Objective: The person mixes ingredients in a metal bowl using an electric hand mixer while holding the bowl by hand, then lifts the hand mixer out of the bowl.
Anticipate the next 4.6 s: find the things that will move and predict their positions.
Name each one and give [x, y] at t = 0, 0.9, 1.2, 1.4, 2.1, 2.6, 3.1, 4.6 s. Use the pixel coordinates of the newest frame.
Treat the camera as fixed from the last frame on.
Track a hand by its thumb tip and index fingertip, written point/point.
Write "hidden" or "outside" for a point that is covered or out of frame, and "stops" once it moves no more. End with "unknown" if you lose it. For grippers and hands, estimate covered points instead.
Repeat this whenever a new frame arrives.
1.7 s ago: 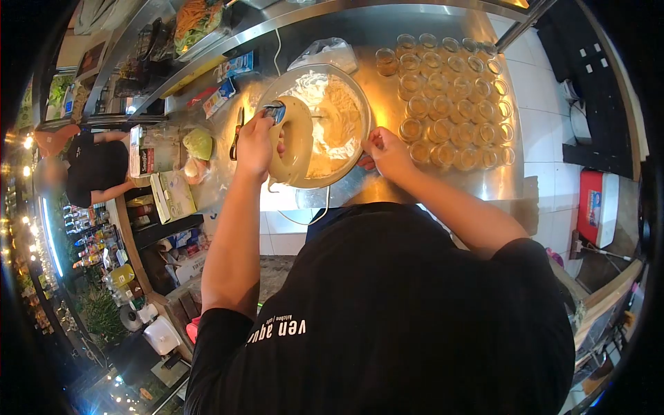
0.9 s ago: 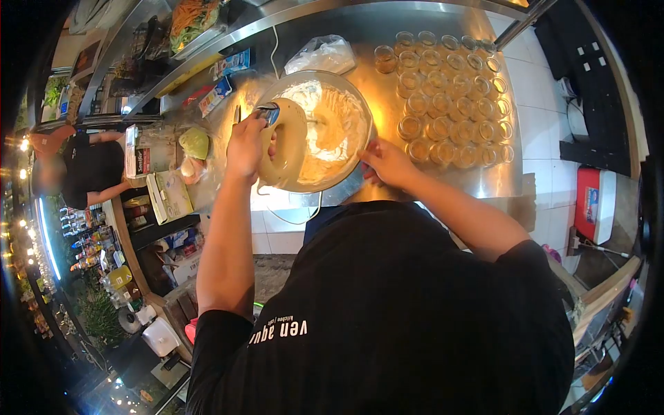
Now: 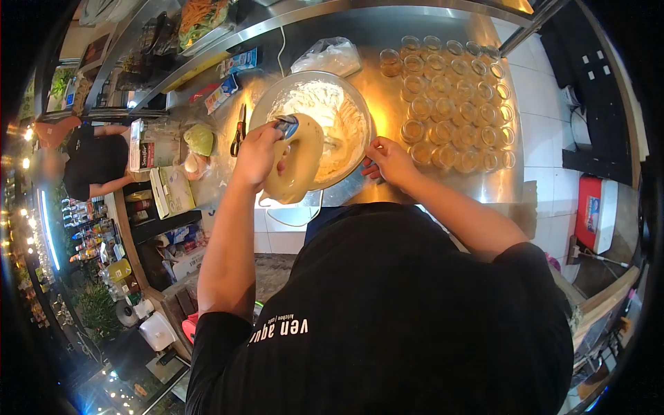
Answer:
cream electric hand mixer: [295, 158] [294, 144] [293, 146] [293, 145] [293, 146] [294, 149] [296, 153] [300, 163]
metal mixing bowl: [311, 130] [312, 129] [311, 129] [310, 130] [309, 123] [313, 122] [321, 120] [329, 120]
left hand: [278, 132]/[287, 128] [262, 119]/[274, 123] [262, 122]/[275, 125] [262, 123]/[275, 124] [263, 123]/[274, 125] [265, 123]/[276, 126] [268, 125]/[279, 129] [277, 137]/[289, 135]
right hand: [364, 147]/[367, 153] [360, 158]/[364, 164] [361, 141]/[368, 143] [359, 145]/[364, 146] [365, 147]/[371, 147] [358, 137]/[362, 141] [370, 172]/[368, 171] [376, 169]/[379, 159]

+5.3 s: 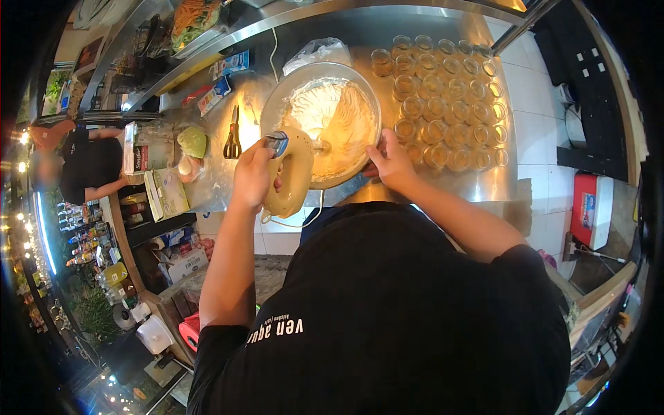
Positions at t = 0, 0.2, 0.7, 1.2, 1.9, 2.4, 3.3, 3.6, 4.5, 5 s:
cream electric hand mixer: [288, 170] [299, 151] [309, 139] [311, 136] [294, 150] [297, 141] [292, 134] [293, 149] [304, 143] [301, 145]
left hand: [268, 150]/[279, 143] [283, 131]/[290, 123] [289, 116]/[296, 110] [293, 114]/[298, 105] [283, 123]/[292, 120] [285, 114]/[287, 106] [280, 108]/[283, 102] [285, 122]/[292, 117] [278, 113]/[290, 120] [278, 115]/[289, 117]

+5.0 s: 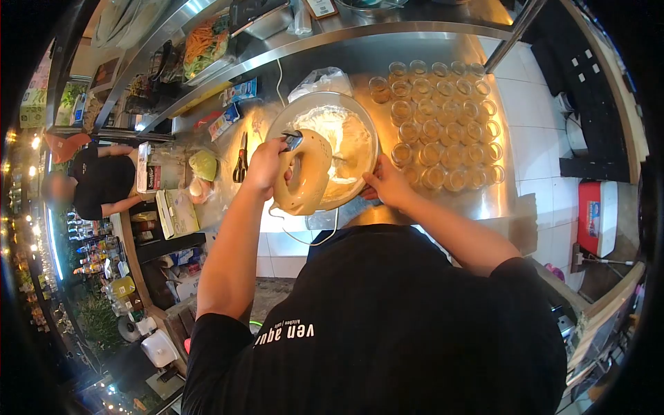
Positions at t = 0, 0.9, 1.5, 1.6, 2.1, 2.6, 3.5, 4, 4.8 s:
cream electric hand mixer: [304, 171] [301, 170] [305, 154] [299, 159] [299, 166] [299, 169] [304, 168] [304, 178] [312, 174]
right hand: [364, 172]/[370, 166] [361, 173]/[367, 171] [355, 191]/[361, 196] [366, 169]/[370, 175] [364, 169]/[368, 166] [364, 165]/[370, 164] [358, 172]/[359, 176] [369, 174]/[372, 174] [366, 168]/[370, 171]

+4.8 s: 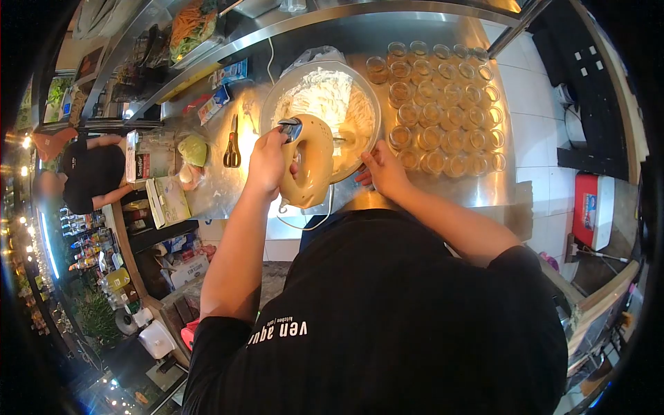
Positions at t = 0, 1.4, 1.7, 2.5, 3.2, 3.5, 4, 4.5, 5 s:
cream electric hand mixer: [307, 159] [283, 124] [291, 127] [292, 133] [287, 137] [273, 132] [282, 119] [288, 111] [309, 99]
left hand: [281, 135]/[289, 129] [284, 107]/[304, 93] [288, 113]/[311, 103] [294, 118]/[312, 115] [289, 120]/[308, 115] [281, 111]/[296, 103] [287, 97]/[302, 87] [284, 92]/[300, 83] [302, 77]/[315, 72]
right hand: [364, 151]/[368, 155] [370, 142]/[373, 143] [368, 146]/[370, 145] [367, 147]/[369, 143] [366, 146]/[369, 144] [366, 148]/[376, 132] [363, 149]/[376, 121] [363, 148]/[376, 118] [355, 143]/[367, 109]

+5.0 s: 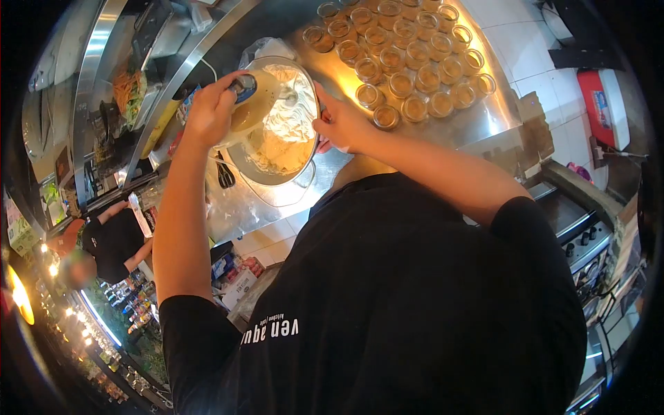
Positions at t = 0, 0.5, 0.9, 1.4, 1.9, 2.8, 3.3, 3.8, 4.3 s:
cream electric hand mixer: [247, 106] [222, 143] [221, 168] [249, 178] [249, 166] [245, 173] [244, 176] [248, 166] [253, 161]
metal mixing bowl: [272, 120] [275, 120] [275, 123] [273, 124] [271, 124] [271, 126] [267, 134] stops
left hand: [228, 90]/[242, 77] [206, 131]/[219, 115] [208, 163]/[217, 139] [226, 170]/[237, 151] [247, 157]/[231, 140] [248, 159]/[222, 142] [242, 159]/[223, 147] [245, 147]/[224, 137] [251, 142]/[229, 131]
right hand: [316, 125]/[316, 84] [328, 117]/[324, 82] [328, 115]/[324, 85] [326, 133]/[327, 92] [330, 134]/[330, 101] [321, 115]/[329, 99] [330, 153]/[339, 142] [319, 127]/[326, 120] [320, 128]/[326, 121]

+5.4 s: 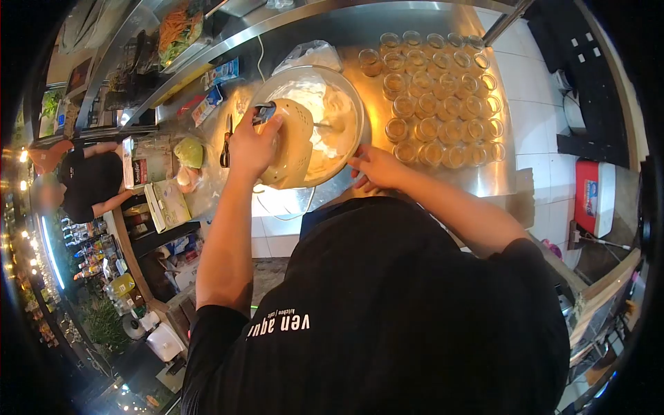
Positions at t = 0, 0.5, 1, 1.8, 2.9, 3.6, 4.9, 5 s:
cream electric hand mixer: [284, 143] [279, 147] [284, 145] [282, 146] [294, 125] [295, 127] [297, 133] [293, 140]
left hand: [279, 117]/[259, 111] [276, 119]/[255, 112] [279, 119]/[259, 112] [278, 117]/[258, 110] [289, 100]/[267, 92] [301, 110]/[279, 93] [301, 115]/[278, 98] [300, 122]/[279, 102]
right hand: [347, 165]/[353, 165] [353, 147]/[360, 145] [356, 138]/[362, 136] [356, 147]/[364, 146] [355, 147]/[360, 152] [353, 150]/[360, 155] [357, 142]/[363, 140] [361, 136]/[366, 137]

